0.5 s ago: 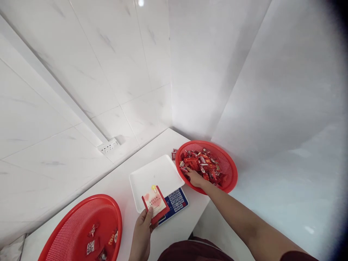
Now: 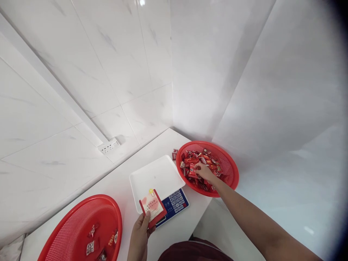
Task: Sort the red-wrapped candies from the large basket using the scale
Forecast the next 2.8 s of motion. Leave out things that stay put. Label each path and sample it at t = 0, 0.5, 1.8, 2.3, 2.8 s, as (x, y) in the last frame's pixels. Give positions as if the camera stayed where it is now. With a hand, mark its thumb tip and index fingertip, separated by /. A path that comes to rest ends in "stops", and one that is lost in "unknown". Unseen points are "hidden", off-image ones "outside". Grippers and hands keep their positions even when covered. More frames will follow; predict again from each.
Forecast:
red and cream snack packet: (153, 207) (151, 207) (166, 195) (165, 198) (167, 199)
left hand: (151, 210)/(153, 211) (150, 211)/(153, 210) (163, 199)/(167, 201) (162, 200)/(165, 205) (166, 205)/(169, 212)

